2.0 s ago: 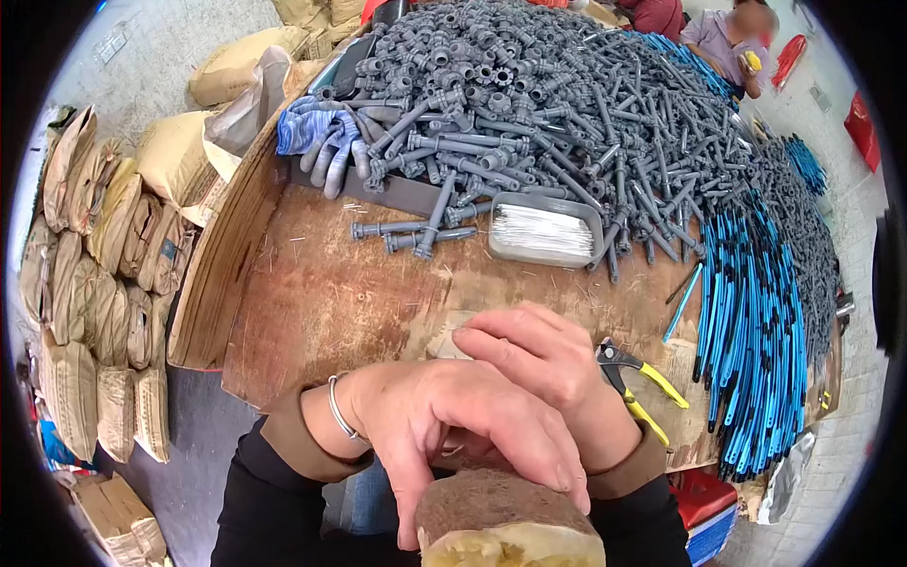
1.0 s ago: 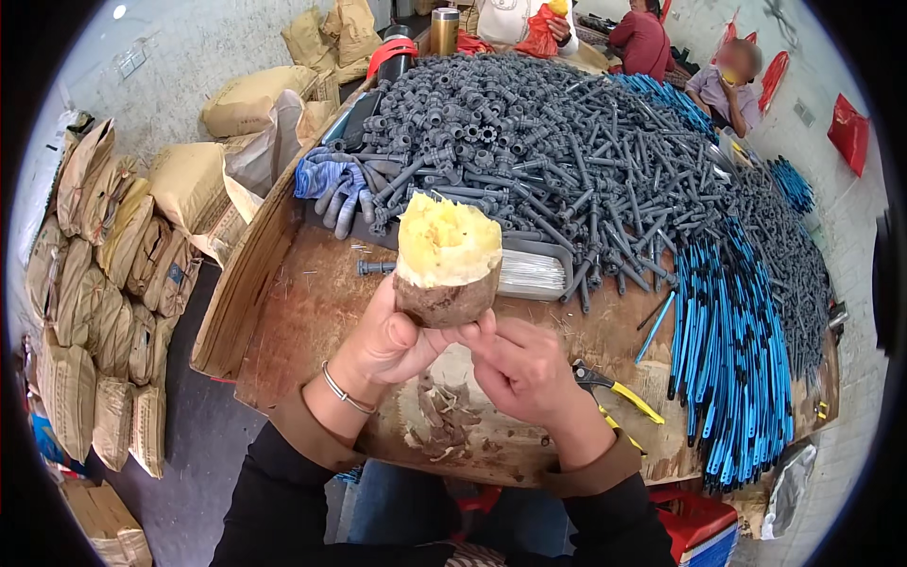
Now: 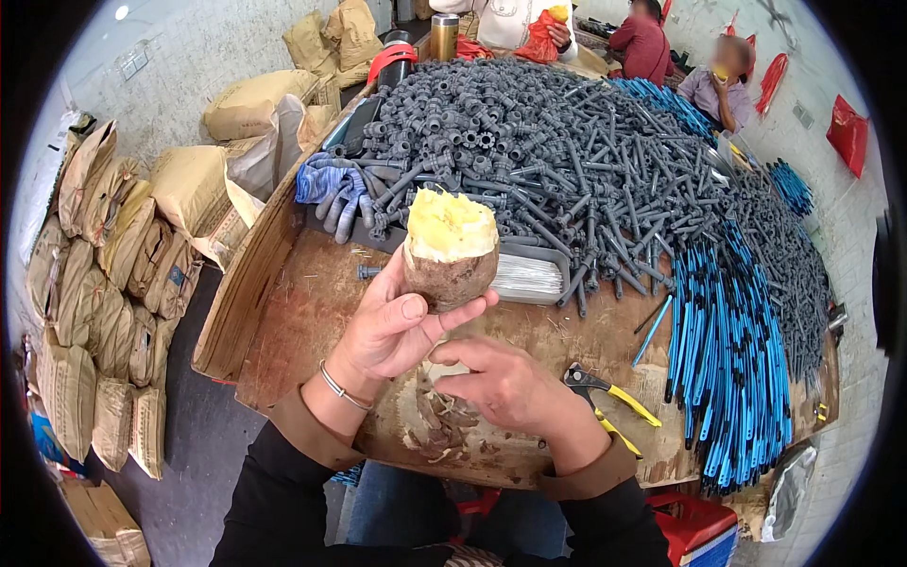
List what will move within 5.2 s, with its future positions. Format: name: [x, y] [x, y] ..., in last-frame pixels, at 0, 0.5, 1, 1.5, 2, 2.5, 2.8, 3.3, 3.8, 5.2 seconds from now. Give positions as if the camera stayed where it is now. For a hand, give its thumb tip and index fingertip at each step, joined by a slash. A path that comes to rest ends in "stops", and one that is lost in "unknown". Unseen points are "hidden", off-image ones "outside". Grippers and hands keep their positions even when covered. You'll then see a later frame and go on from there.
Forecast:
partly peeled sweet potato: [449, 249] [453, 252] [461, 261] [467, 256] [475, 264] [478, 274] [478, 273] [474, 275] [480, 277] [446, 251]
right hand: [463, 390]/[440, 381] [462, 381]/[448, 371] [468, 393]/[455, 391] [462, 380]/[449, 369] [506, 315]/[519, 298] [505, 311]/[521, 293] [504, 314]/[521, 295] [510, 311]/[517, 298] [515, 313]/[521, 303] [488, 346]/[483, 330]

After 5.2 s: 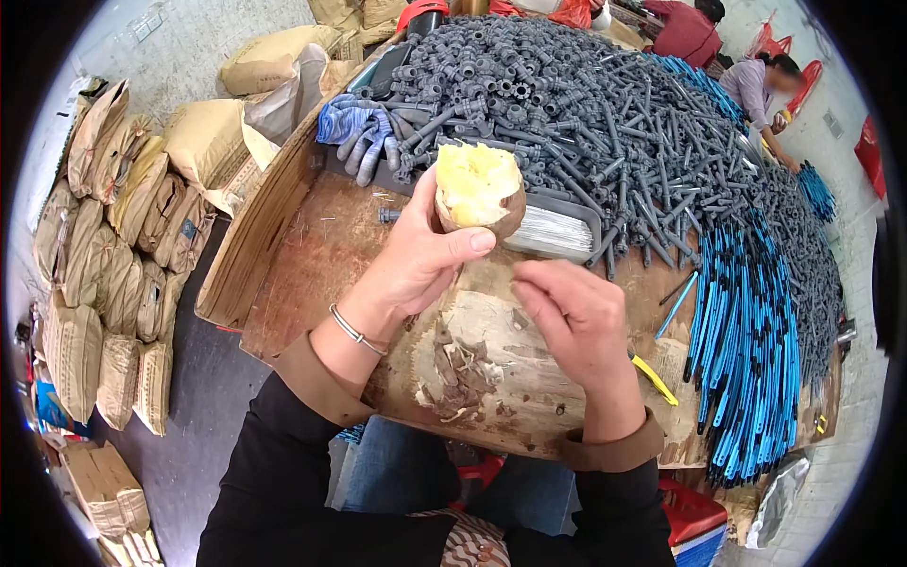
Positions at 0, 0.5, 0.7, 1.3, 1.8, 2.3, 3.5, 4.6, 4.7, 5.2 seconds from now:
partly peeled sweet potato: [479, 193] [507, 223] [508, 225] [488, 204] [474, 196] [475, 195] [505, 218] [515, 230] stops
left hand: [486, 236]/[477, 162] [533, 287]/[483, 168] [530, 290]/[485, 169] [510, 245]/[486, 176] [474, 209]/[479, 172] [432, 182]/[487, 169] [522, 278]/[487, 174] [522, 292]/[497, 182] [522, 292]/[498, 181] [533, 298]/[499, 171]
right hand: [516, 299]/[513, 281] [548, 262]/[556, 249] [547, 262]/[554, 251] [585, 264]/[595, 237] [535, 297]/[528, 267] [513, 312]/[499, 291] [550, 261]/[553, 248] [555, 265]/[551, 256] [556, 265]/[553, 258] [547, 271]/[556, 252]

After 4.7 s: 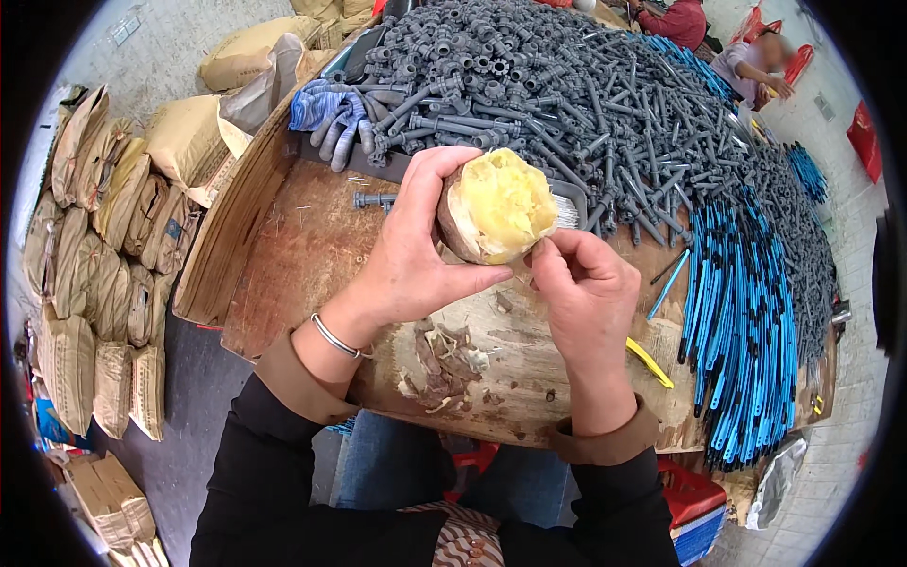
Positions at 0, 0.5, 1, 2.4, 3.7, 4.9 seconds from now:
partly peeled sweet potato: [496, 207] [490, 203] [496, 263] [503, 208] [505, 198] [470, 181]
left hand: [504, 274]/[474, 157] [515, 279]/[474, 146] [520, 280]/[398, 140] [504, 282]/[450, 143] [504, 262]/[461, 163] [410, 183]/[491, 168]
right hand: [540, 243]/[537, 237] [530, 250]/[539, 230] [467, 328]/[545, 180] [485, 273]/[552, 187] [496, 251]/[563, 191] [522, 274]/[556, 191]

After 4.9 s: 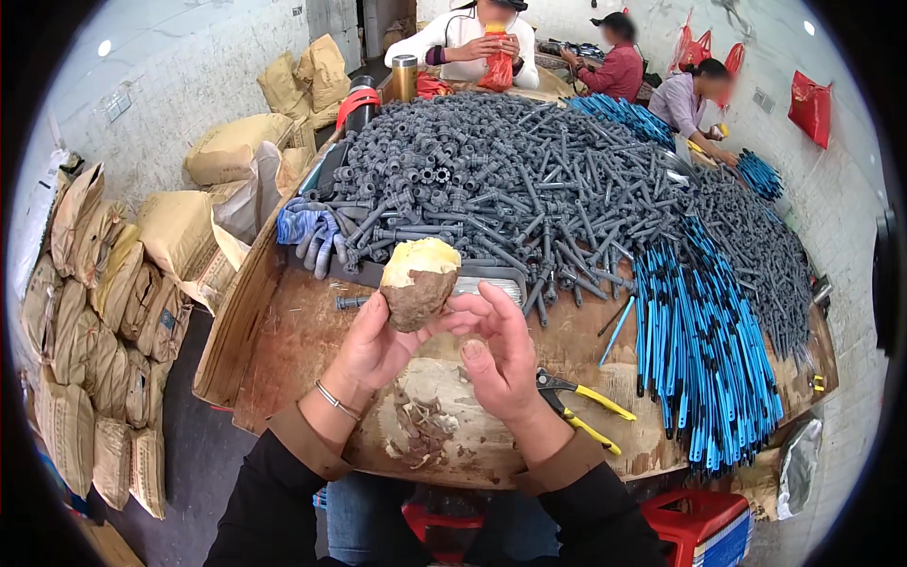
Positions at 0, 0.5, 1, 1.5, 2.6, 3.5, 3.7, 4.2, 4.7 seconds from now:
partly peeled sweet potato: [418, 283] [401, 281] [386, 281] [393, 278] [411, 281] [425, 289] [429, 287] [437, 291] [447, 290]
left hand: [373, 291]/[436, 270] [348, 280]/[419, 267] [338, 281]/[407, 264] [350, 291]/[401, 259] [370, 290]/[418, 272] [395, 318]/[417, 271] [413, 327]/[412, 266] [429, 337]/[411, 262] [424, 351]/[413, 263]
right hand: [463, 348]/[481, 281] [488, 325]/[503, 281] [472, 330]/[488, 289] [458, 338]/[478, 293] [453, 336]/[468, 305] [446, 338]/[464, 300] [448, 334]/[466, 292] [451, 335]/[469, 296] [462, 333]/[478, 295]

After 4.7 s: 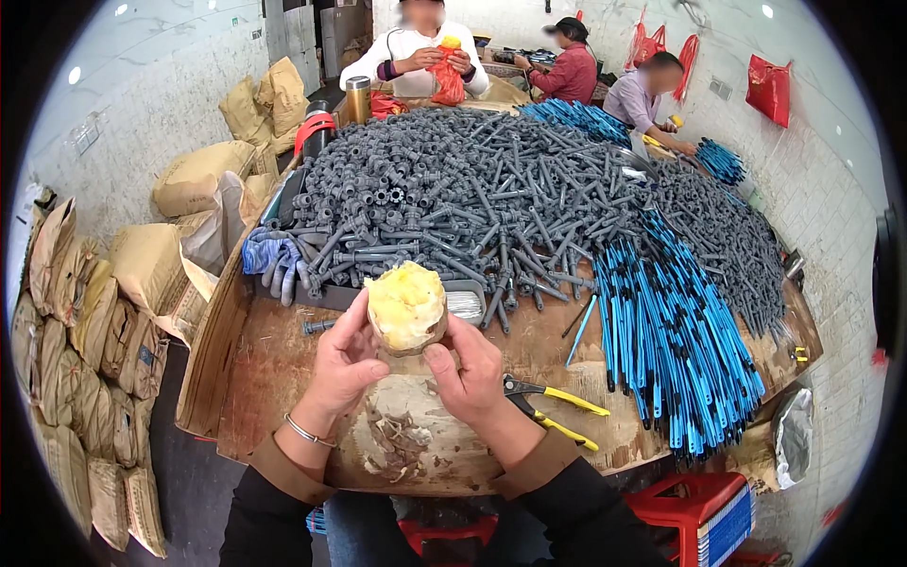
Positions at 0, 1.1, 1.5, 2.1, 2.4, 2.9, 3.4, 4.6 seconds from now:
left hand: [388, 368]/[372, 284] [387, 355]/[388, 292] [389, 341]/[398, 301] [391, 349]/[399, 299] [395, 359]/[395, 298] [394, 358]/[391, 297] [392, 360]/[388, 295] [411, 351]/[372, 287]
right hand: [423, 347]/[435, 310] [425, 347]/[435, 314] [426, 338]/[435, 317] [425, 339]/[435, 321] [419, 347]/[431, 324] [411, 354]/[427, 327] [412, 355]/[427, 325] [445, 328]/[443, 317]

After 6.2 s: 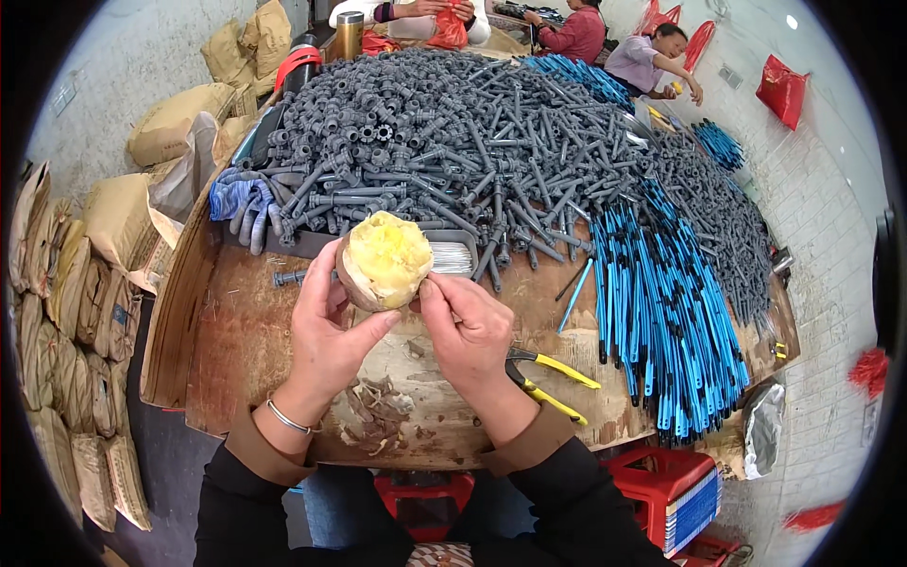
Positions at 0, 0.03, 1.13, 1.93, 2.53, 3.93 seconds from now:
partly peeled sweet potato: [384, 262] [384, 263] [385, 266] [384, 255] [385, 257] [315, 244]
right hand: [429, 284]/[428, 271] [430, 285]/[429, 271] [431, 288]/[430, 281] [432, 280]/[431, 270] [422, 285]/[426, 273] [407, 353]/[398, 343]

